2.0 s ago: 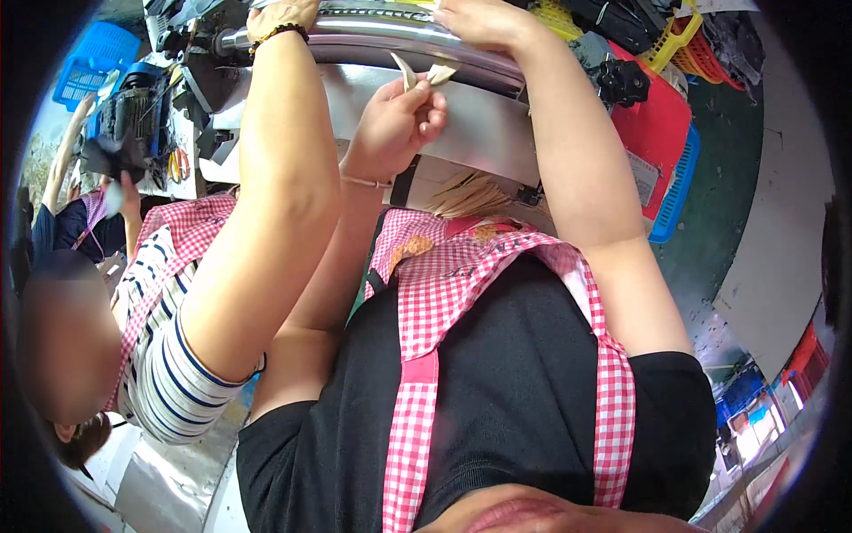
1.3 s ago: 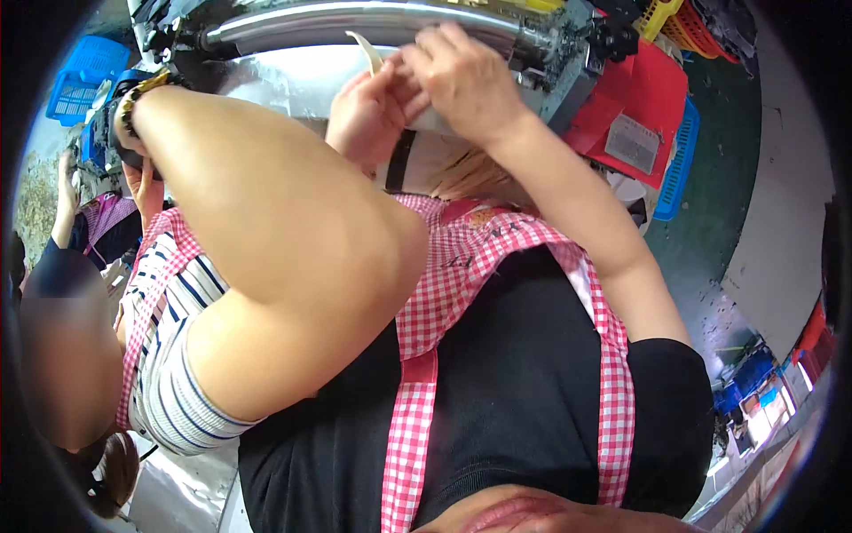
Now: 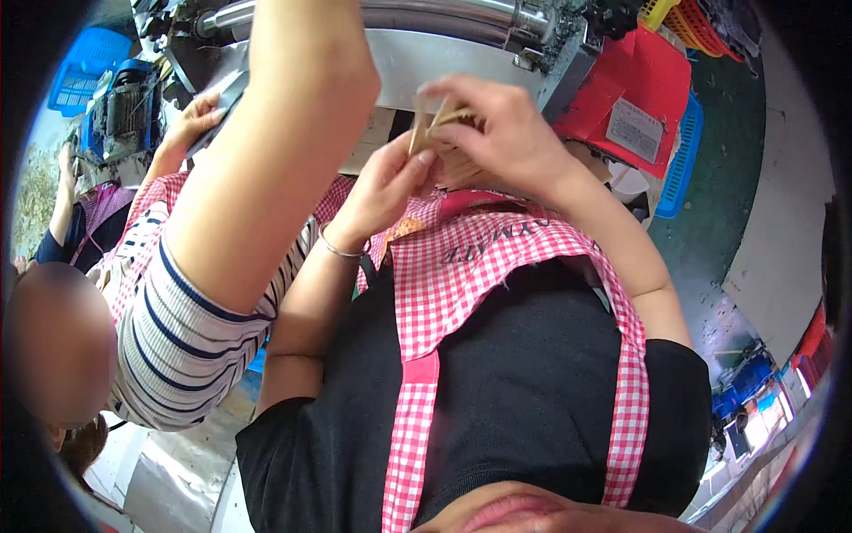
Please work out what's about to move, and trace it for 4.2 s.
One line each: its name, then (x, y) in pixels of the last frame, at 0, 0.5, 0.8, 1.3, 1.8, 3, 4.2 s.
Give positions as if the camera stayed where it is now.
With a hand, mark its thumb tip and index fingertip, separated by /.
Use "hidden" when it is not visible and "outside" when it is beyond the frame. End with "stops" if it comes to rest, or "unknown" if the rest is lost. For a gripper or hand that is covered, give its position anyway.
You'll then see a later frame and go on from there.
bunch of beige pointed strips: (426, 125) (429, 86) (427, 96) (414, 32) (422, 13) hidden hidden
bunch of beige pointed strips: hidden hidden hidden hidden hidden (460, 152) (442, 147)
left hand: (426, 149)/(445, 149) (411, 100)/(434, 99) (420, 101)/(449, 104) (408, 38)/(434, 44) (351, 40)/(386, 35) (449, 160)/(441, 149) (438, 155)/(444, 164)
right hand: (446, 123)/(434, 105) (439, 84)/(433, 81) (443, 82)/(428, 50) outside (407, 60)/(398, 46) (490, 166)/(488, 151) (463, 154)/(473, 132)

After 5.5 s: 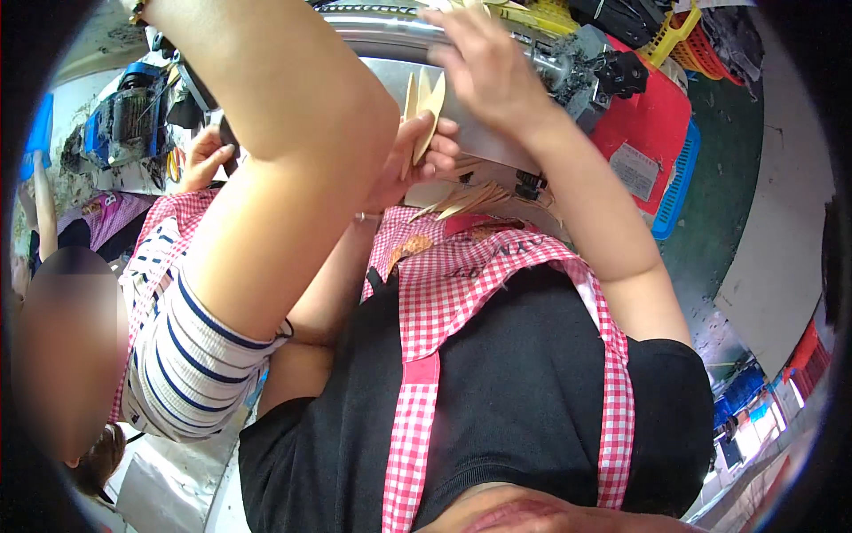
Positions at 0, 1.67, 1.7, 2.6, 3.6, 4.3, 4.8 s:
bunch of beige pointed strips: (422, 113) (452, 89) (452, 85) hidden hidden hidden hidden
bunch of beige pointed strips: hidden hidden hidden hidden (439, 168) (431, 67) (430, 113)
left hand: (424, 111)/(453, 127) (434, 85)/(435, 89) (434, 79)/(436, 84) (454, 172)/(449, 160) (431, 176)/(435, 160) (425, 74)/(438, 81) (415, 122)/(433, 129)
right hand: (438, 47)/(432, 28) (451, 150)/(450, 137) (451, 145)/(451, 134) (476, 212)/(472, 205) (453, 155)/(452, 154) (448, 15)/(438, 11) (426, 174)/(425, 165)

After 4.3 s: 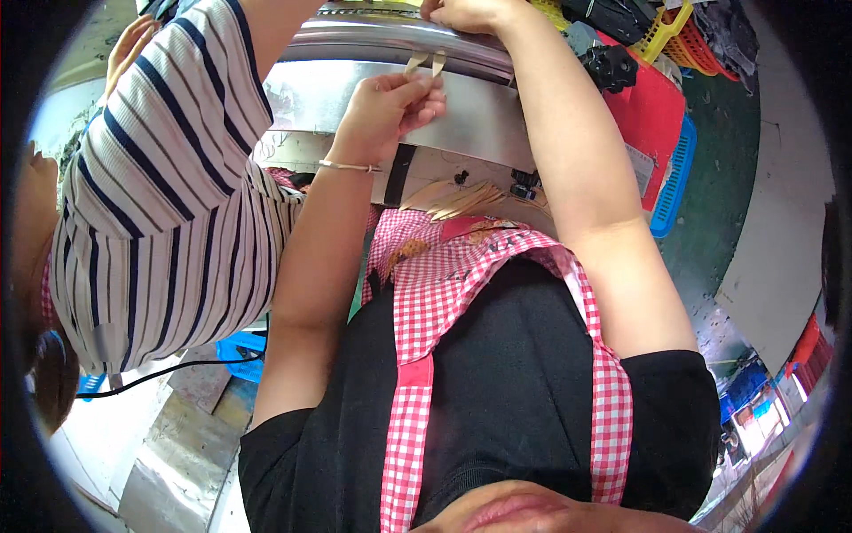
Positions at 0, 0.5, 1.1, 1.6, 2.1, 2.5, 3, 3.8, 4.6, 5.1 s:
bunch of beige pointed strips: (426, 67) (428, 107) hidden hidden hidden hidden hidden hidden hidden hidden
bunch of beige pointed strips: hidden hidden hidden (422, 168) (432, 129) (441, 63) (435, 79) hidden hidden hidden
bunch of beige pointed strips: hidden hidden hidden hidden hidden hidden hidden hidden (433, 67) (427, 41)
left hand: (421, 73)/(434, 80) (413, 120)/(430, 126) (421, 195)/(412, 189) (414, 179)/(411, 173) (430, 127)/(445, 133) (435, 60)/(453, 78) (431, 95)/(441, 103) (462, 188)/(460, 167) (429, 73)/(447, 82) (418, 53)/(459, 62)
right hand: (440, 18)/(430, 15) (425, 165)/(424, 157) (478, 214)/(467, 204) (469, 204)/(460, 195) (448, 65)/(441, 48) (447, 19)/(441, 16) (433, 128)/(431, 120) (476, 182)/(468, 171) (450, 23)/(443, 17) (441, 91)/(440, 79)

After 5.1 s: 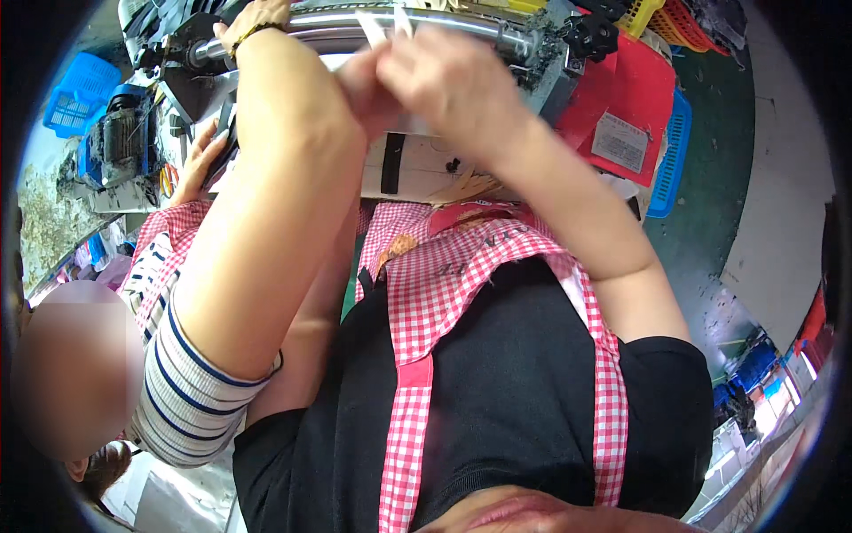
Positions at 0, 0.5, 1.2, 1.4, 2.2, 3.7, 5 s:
left hand: (379, 43)/(423, 48) (404, 42)/(425, 45) (437, 145)/(455, 147) (438, 144)/(458, 146) (400, 187)/(399, 177) (428, 161)/(437, 160) (424, 152)/(454, 172)
right hand: (405, 79)/(403, 67) (458, 12)/outside (429, 2)/outside outside outside (440, 159)/(442, 149) (437, 141)/(436, 131)

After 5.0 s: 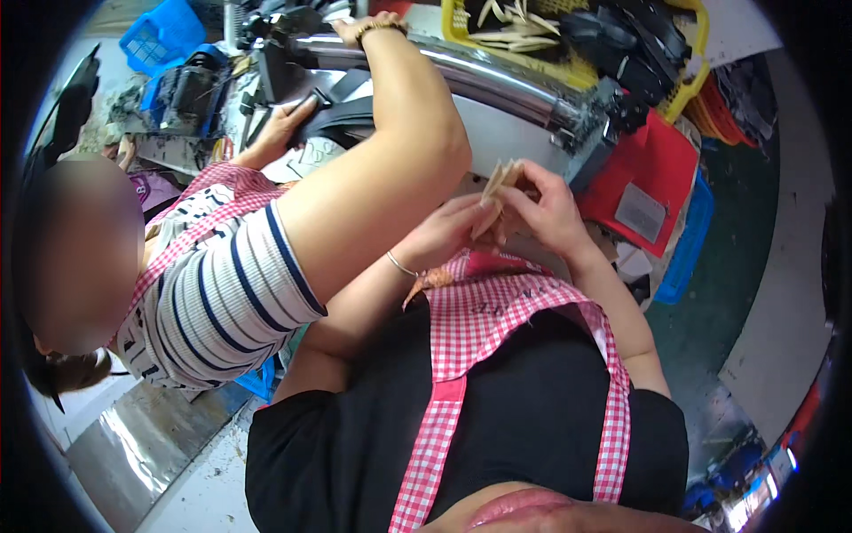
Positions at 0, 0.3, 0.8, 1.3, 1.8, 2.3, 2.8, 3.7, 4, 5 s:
bunch of beige pointed strips: (495, 195) (494, 187) (504, 167) (484, 134) (491, 126) (500, 116) hidden hidden hidden hidden
bunch of beige pointed strips: hidden hidden hidden hidden hidden hidden hidden (497, 231) (494, 179) hidden
left hand: (489, 194)/(509, 219) (481, 182)/(511, 203) (485, 183)/(499, 190) (478, 149)/(492, 158) (492, 101)/(511, 113) (453, 124)/(478, 127) (470, 225)/(468, 225) (489, 229)/(506, 246) (486, 170)/(496, 179) (496, 93)/(505, 112)
right hand: (500, 188)/(500, 180) (505, 179)/(503, 176) (501, 170)/(505, 158) (513, 79)/(508, 57) (509, 60)/(505, 59) (477, 155)/(481, 147) (514, 266)/(505, 256) (504, 230)/(506, 219) (506, 145)/(506, 119) (483, 140)/(483, 130)

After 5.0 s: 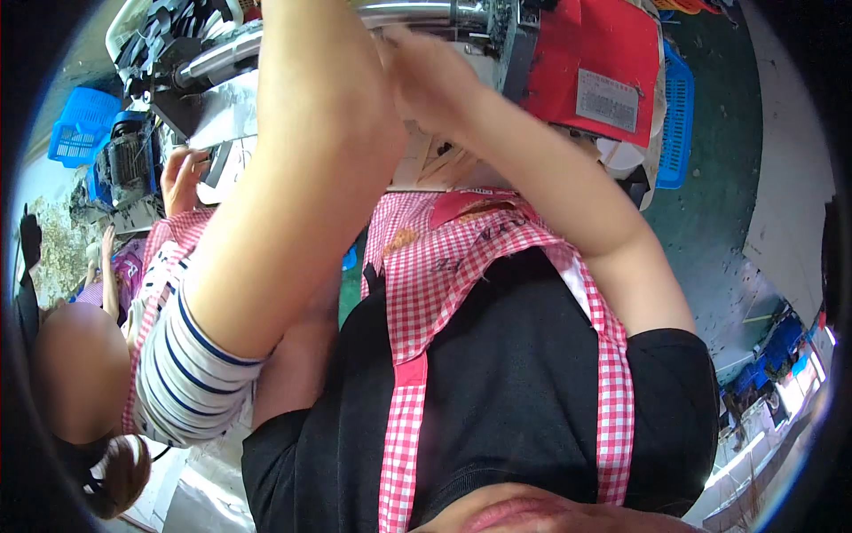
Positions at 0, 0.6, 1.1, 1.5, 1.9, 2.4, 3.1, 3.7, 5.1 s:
bunch of beige pointed strips: hidden (457, 159) (431, 166) (409, 138) (400, 119) (387, 63) (393, 59) hidden hidden
left hand: (380, 26)/(398, 41) (451, 160)/(445, 139) (445, 182)/(459, 186) (411, 136)/(452, 152) (401, 105)/(437, 110) (396, 43)/(420, 38) (362, 96)/(385, 84) (358, 106)/(393, 102) (389, 123)/(411, 115)
right hand: (385, 81)/(382, 70) (474, 147)/(463, 134) (446, 165)/(446, 157) (431, 116)/(424, 103) (427, 100)/(424, 45) (387, 5)/(366, 4) (387, 117)/(383, 106) (421, 184)/(401, 163) (420, 113)/(417, 76)

